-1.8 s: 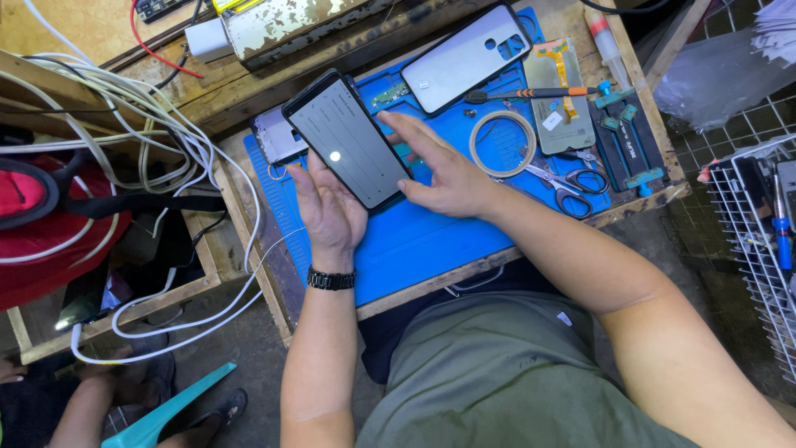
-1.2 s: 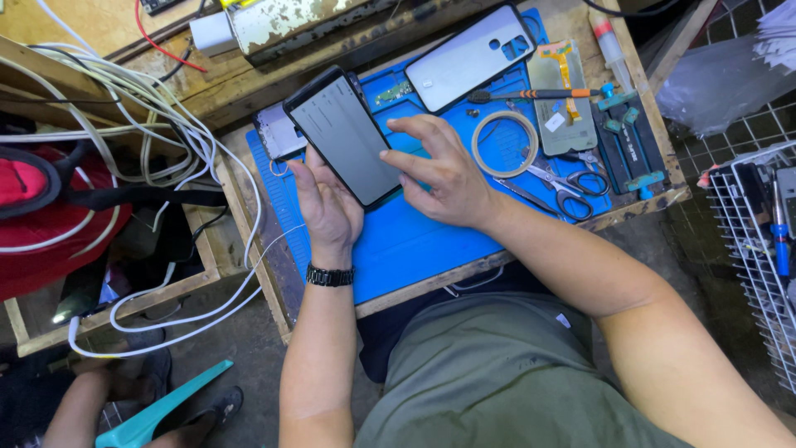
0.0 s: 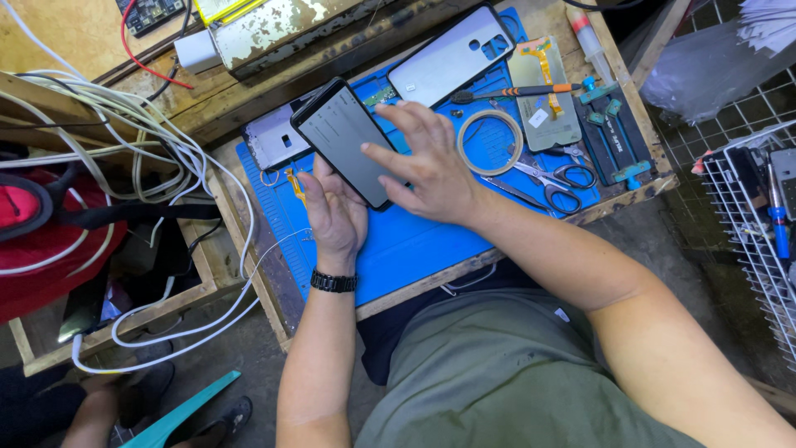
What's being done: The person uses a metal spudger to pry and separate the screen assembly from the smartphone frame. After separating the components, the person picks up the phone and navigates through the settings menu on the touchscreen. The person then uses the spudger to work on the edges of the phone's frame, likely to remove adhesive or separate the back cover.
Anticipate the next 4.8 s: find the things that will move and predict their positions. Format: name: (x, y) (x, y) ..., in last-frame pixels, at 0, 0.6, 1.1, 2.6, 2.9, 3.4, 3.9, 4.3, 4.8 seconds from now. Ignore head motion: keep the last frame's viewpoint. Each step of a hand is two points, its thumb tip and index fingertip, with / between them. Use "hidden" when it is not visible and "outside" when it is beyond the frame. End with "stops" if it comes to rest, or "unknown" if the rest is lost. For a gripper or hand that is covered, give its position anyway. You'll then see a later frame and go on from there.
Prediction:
black smartphone with red back: (351, 144) (352, 149) (366, 159) stops
left hand: (295, 177)/(336, 126) (292, 177)/(336, 127) (308, 177)/(352, 132) (312, 178)/(357, 134) stops
right hand: (384, 184)/(364, 147) (390, 174)/(376, 136) (395, 158)/(385, 114) (390, 176)/(374, 144) (391, 175)/(376, 147) (389, 179)/(374, 150) (394, 169)/(385, 142) (391, 179)/(376, 148) (387, 186)/(369, 153)

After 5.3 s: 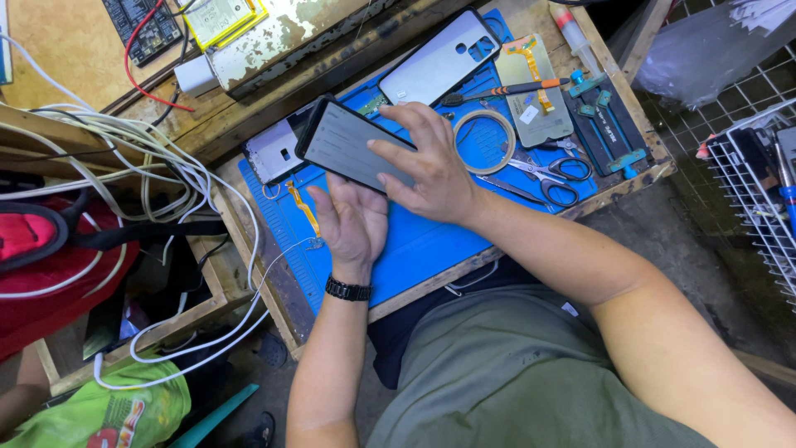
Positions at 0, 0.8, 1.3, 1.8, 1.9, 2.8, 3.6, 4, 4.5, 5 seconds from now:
black smartphone with red back: (362, 148) (359, 162) (350, 158) (348, 158) (348, 158) (347, 158) (349, 158) (349, 158) (348, 159) (332, 159)
left hand: (307, 191)/(344, 137) (289, 183)/(338, 141) (279, 188)/(325, 141) (277, 191)/(320, 142) (276, 192)/(322, 141) (275, 193)/(319, 143) (276, 191)/(318, 145) (276, 191)/(318, 144) (276, 193)/(316, 145) (261, 195)/(303, 141)
right hand: (382, 183)/(369, 146) (386, 197)/(363, 171) (381, 191)/(370, 170) (380, 190)/(370, 166) (380, 191)/(370, 164) (379, 191)/(370, 159) (381, 190)/(371, 175) (379, 191)/(364, 169) (379, 192)/(365, 167) (381, 179)/(384, 105)

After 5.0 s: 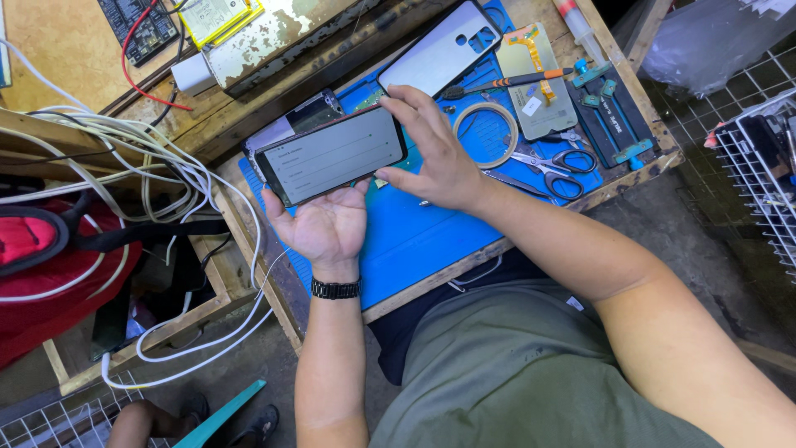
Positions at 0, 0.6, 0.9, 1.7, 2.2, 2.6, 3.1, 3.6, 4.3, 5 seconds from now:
black smartphone with red back: (332, 156) (355, 156) (361, 155) (366, 150) (362, 147) (372, 148) (372, 150) (362, 149) (353, 147) (355, 147)
left hand: (262, 193)/(303, 138) (285, 187)/(330, 140) (295, 187)/(337, 140) (283, 175)/(335, 138) (280, 179)/(328, 139) (289, 180)/(328, 146) (289, 180)/(331, 145) (281, 181)/(330, 141) (269, 183)/(320, 139) (272, 181)/(322, 140)
right hand: (383, 175)/(384, 99) (392, 141)/(393, 94) (388, 137)/(395, 90) (409, 138)/(405, 93) (394, 168)/(374, 140) (375, 204)/(349, 182) (379, 199)/(351, 175) (398, 167)/(376, 140) (416, 149)/(398, 123) (391, 191)/(360, 169)

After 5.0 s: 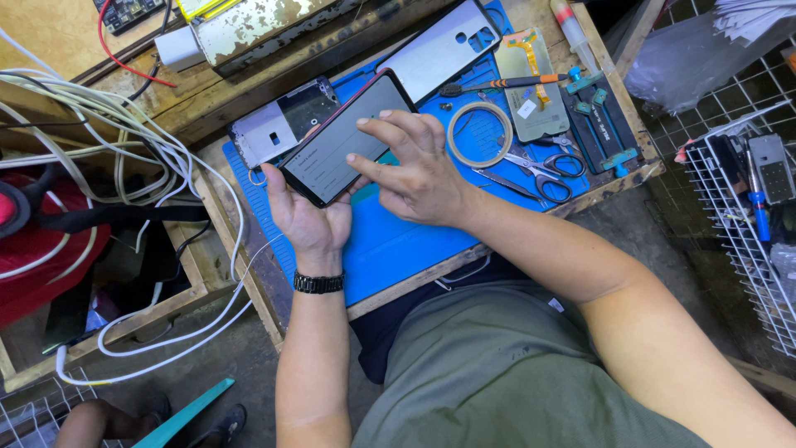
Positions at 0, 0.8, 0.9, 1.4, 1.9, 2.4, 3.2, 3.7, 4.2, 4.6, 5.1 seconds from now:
black smartphone with red back: (347, 138) (343, 138) (343, 140) (346, 147) (355, 152) (355, 152) (366, 150) (367, 151) (363, 150) (343, 144) (344, 145)
left hand: (258, 168)/(313, 129) (250, 169)/(308, 127) (252, 170)/(309, 129) (254, 166)/(304, 126) (263, 165)/(318, 132) (264, 166)/(318, 132) (278, 166)/(335, 135) (283, 168)/(335, 136) (275, 168)/(332, 136) (255, 173)/(311, 133) (255, 172)/(311, 134)
right hand: (382, 186)/(351, 160) (416, 125)/(410, 74) (409, 129)/(405, 66) (415, 141)/(394, 72) (406, 145)/(392, 85) (408, 138)/(392, 84) (388, 158)/(401, 72) (370, 170)/(411, 69) (374, 162)/(414, 66) (413, 120)/(452, 42) (410, 127)/(420, 62)

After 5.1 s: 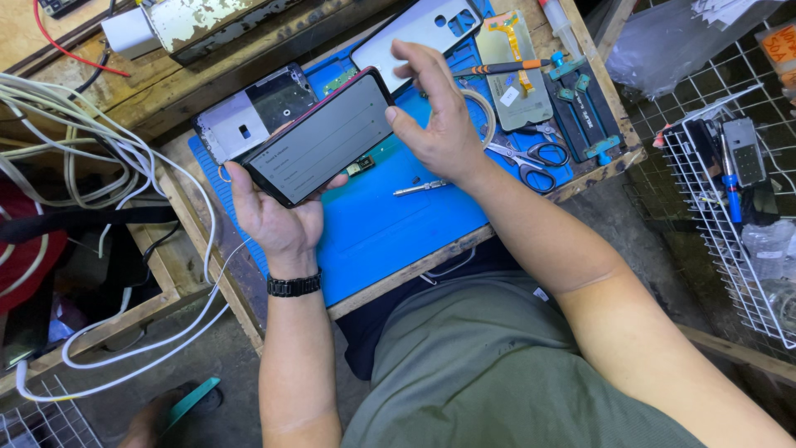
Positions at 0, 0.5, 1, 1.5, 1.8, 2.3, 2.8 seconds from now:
black smartphone with red back: (320, 137) (319, 142) (298, 135) (279, 139) (277, 139) (283, 141) (323, 129)
left hand: (223, 168)/(284, 125) (213, 172)/(271, 126) (299, 179)/(287, 134) (268, 185)/(267, 130) (265, 185)/(273, 134) (278, 181)/(276, 119) (334, 168)/(305, 100)
right hand: (389, 117)/(397, 47) (375, 160)/(362, 66) (353, 179)/(341, 95) (356, 173)/(330, 112) (358, 164)/(329, 114) (356, 192)/(329, 120) (360, 203)/(323, 129)

